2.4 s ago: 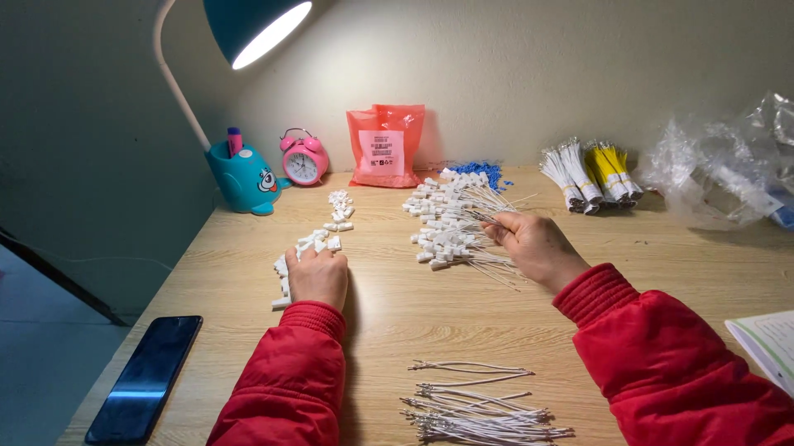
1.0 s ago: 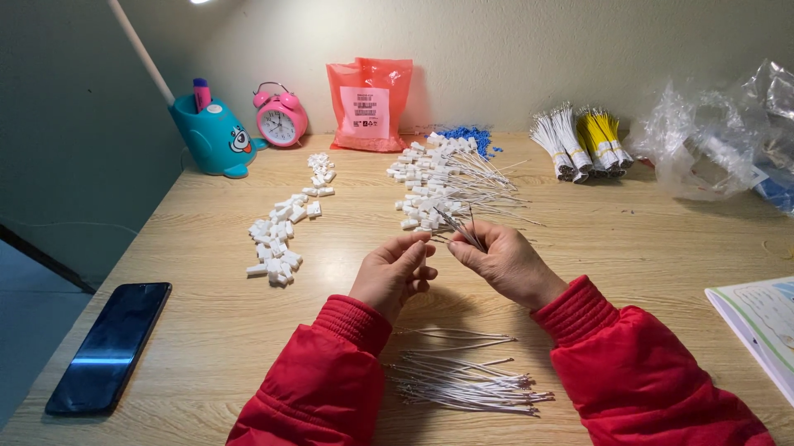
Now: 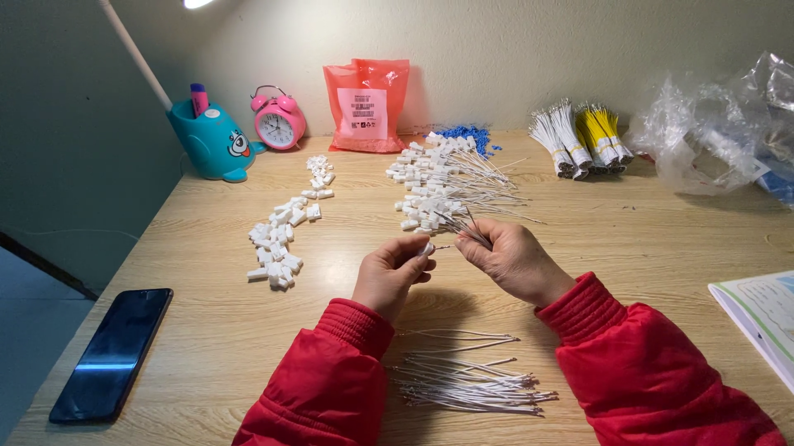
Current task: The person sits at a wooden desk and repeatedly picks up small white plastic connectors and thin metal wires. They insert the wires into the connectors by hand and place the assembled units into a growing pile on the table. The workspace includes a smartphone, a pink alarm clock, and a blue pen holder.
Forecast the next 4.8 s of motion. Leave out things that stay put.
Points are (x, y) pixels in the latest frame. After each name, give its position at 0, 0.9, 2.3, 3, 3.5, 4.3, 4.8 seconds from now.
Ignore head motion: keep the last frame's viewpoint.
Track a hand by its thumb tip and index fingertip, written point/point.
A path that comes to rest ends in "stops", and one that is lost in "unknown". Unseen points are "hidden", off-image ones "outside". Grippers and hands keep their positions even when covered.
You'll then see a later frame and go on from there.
bunch of thin white wires: (466, 230) (464, 236) (460, 244) (455, 240) (457, 239) (453, 225) (455, 206)
left hand: (428, 257)/(427, 238) (435, 261)/(427, 241) (424, 256)/(421, 238) (434, 257)/(429, 245) (424, 250)/(419, 235) (371, 235)/(368, 219) (295, 264)/(281, 256)
right hand: (461, 241)/(461, 248) (455, 248)/(457, 254) (454, 255)/(459, 262) (447, 250)/(470, 265) (448, 251)/(448, 256) (451, 242)/(451, 248) (459, 218)/(455, 230)

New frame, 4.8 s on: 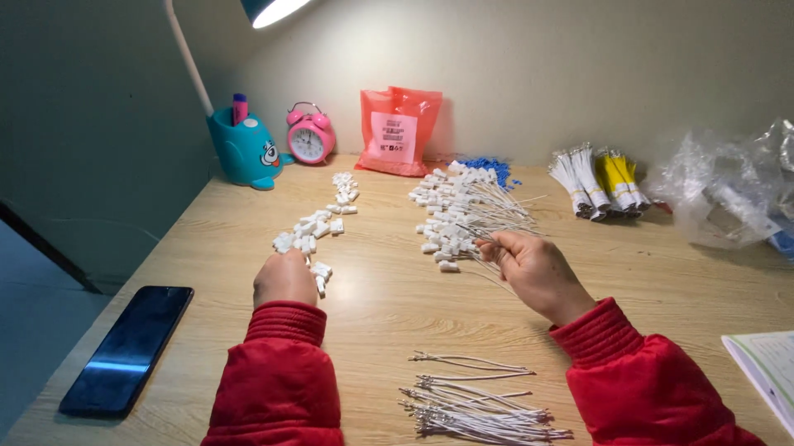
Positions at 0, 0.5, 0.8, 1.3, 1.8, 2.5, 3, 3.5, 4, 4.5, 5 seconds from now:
bunch of thin white wires: (480, 234) (467, 265) (459, 274) (469, 268) (489, 264) (489, 268) (489, 269) (486, 271) (477, 275) (475, 274) (494, 238)
white plastic connector: hidden hidden hidden (453, 270) (440, 270) (442, 277) (440, 279) (443, 283) (447, 286) (445, 284) (449, 276)
left hand: (312, 275)/(300, 265) (438, 269)/(441, 256) (440, 266)/(442, 259) (447, 273)/(449, 266) (439, 275)/(435, 253) (452, 290)/(442, 266) (455, 292)/(443, 271) (457, 292)/(449, 273) (461, 294)/(453, 275) (458, 292)/(455, 273) (316, 292)/(312, 272)
right hand: (484, 246)/(478, 257) (469, 274)/(461, 293) (459, 276)/(466, 306) (462, 275)/(463, 285) (470, 276)/(470, 278) (483, 277)/(484, 285) (482, 283)/(485, 291) (478, 284)/(480, 285) (472, 287)/(474, 291) (472, 287)/(468, 292) (493, 245)/(484, 253)

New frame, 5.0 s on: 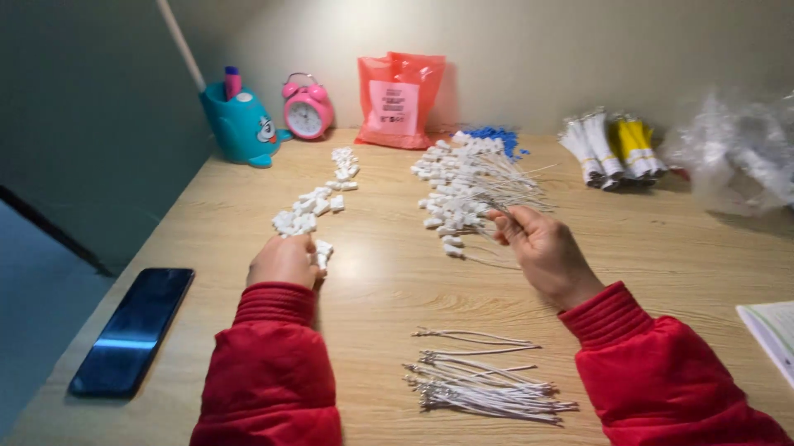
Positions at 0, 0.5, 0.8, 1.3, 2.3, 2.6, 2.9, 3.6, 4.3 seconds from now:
bunch of thin white wires: (499, 211) (500, 210) (476, 224) (458, 255) (492, 244) (489, 248) (489, 248) (483, 252) (478, 250)
left hand: (318, 270)/(314, 251) (308, 268)/(303, 258) (360, 246)/(374, 226) (437, 252)/(437, 242) (440, 261)/(439, 237) (444, 267)/(443, 242) (446, 268)/(441, 247) (442, 263)/(437, 246) (441, 263)/(438, 245)
right hand: (498, 218)/(489, 226) (499, 217)/(494, 233) (481, 233)/(473, 248) (464, 263)/(459, 276) (481, 256)/(485, 267) (480, 262)/(480, 268) (481, 263)/(479, 269) (475, 264)/(471, 267) (471, 262)/(468, 260)

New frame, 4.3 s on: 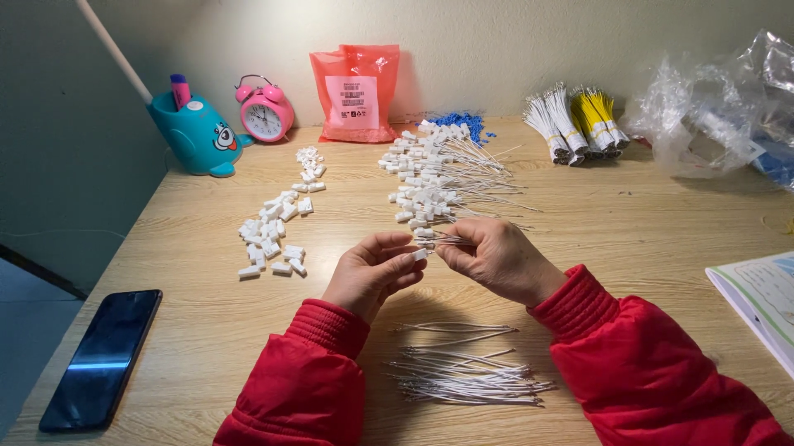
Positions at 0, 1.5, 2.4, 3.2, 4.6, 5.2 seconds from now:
bunch of thin white wires: (449, 240) (476, 188) (446, 239) (462, 228) (460, 233) (452, 238)
white plastic connector: (282, 268) hidden (422, 250) (413, 253) (412, 255) (418, 249)
left hand: (414, 256)/(410, 239) (294, 271)/(292, 255) (421, 256)/(421, 250) (422, 264)/(415, 242) (418, 264)/(407, 240) (411, 252)/(405, 234)
right hand: (442, 253)/(440, 251) (473, 202)/(463, 206) (430, 251)/(439, 266) (453, 247)/(449, 249) (450, 251)/(452, 256) (442, 251)/(444, 255)

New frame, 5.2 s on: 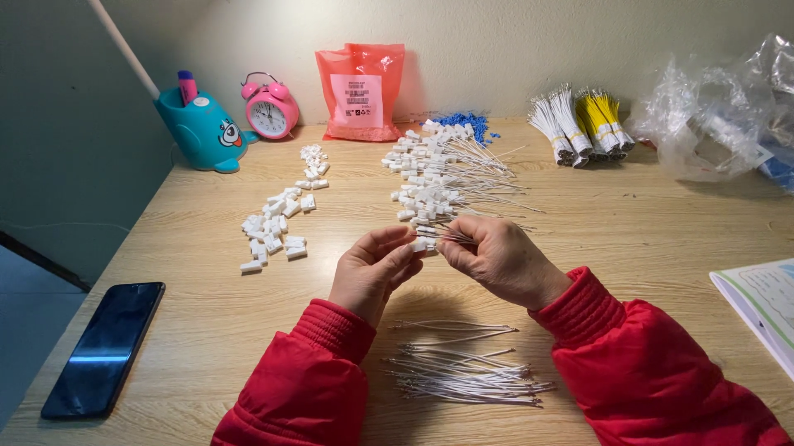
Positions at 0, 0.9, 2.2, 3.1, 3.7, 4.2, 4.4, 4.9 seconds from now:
bunch of thin white wires: (453, 235) (450, 221) (433, 245) (457, 232) (452, 239) (444, 245) (443, 248) (450, 215)
white plastic connector: (296, 253) hidden hidden (406, 250) (407, 251) (411, 254) (411, 255) (419, 254)
left hand: (412, 249)/(407, 231) (333, 241)/(324, 226) (415, 250)/(415, 248) (412, 258)/(407, 230) (418, 262)/(407, 233) (422, 263)/(410, 238) (422, 263)/(410, 240) (299, 239)/(301, 231)
right hand: (443, 249)/(444, 252) (454, 226)/(449, 230) (429, 253)/(421, 252) (437, 250)/(435, 251) (441, 254)/(438, 256) (432, 254)/(430, 257) (430, 256)/(430, 259) (457, 217)/(448, 220)

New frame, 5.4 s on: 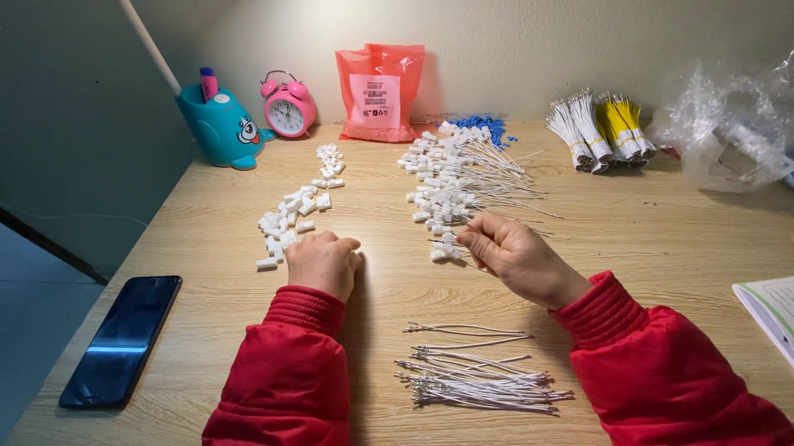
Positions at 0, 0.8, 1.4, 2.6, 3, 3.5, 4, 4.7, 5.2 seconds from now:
bunch of thin white wires: (466, 224) (474, 233) (465, 234) (476, 236) (473, 240) (468, 248) (475, 223) (498, 278) (454, 249)
white plastic connector: hidden (418, 246) (420, 245) (429, 252) (435, 255) (439, 258) (443, 253) hidden hidden
white plastic connector: (312, 241) (312, 241) (312, 241) (312, 241) (312, 241) (312, 241) (312, 241) (497, 296) (456, 263)
left hand: (354, 259)/(355, 249) (423, 254)/(422, 233) (426, 253)/(425, 231) (423, 252)/(432, 242) (427, 257)/(431, 247) (431, 257)/(434, 250) (432, 251)/(429, 240) (456, 276)/(458, 250) (451, 264)/(451, 256)
right hand: (465, 232)/(461, 246) (449, 245)/(446, 244) (453, 242)/(448, 247) (467, 254)/(461, 249) (466, 258)/(457, 255) (459, 259)/(452, 258) (484, 224)/(476, 229) (500, 305)/(513, 297) (462, 254)/(459, 264)

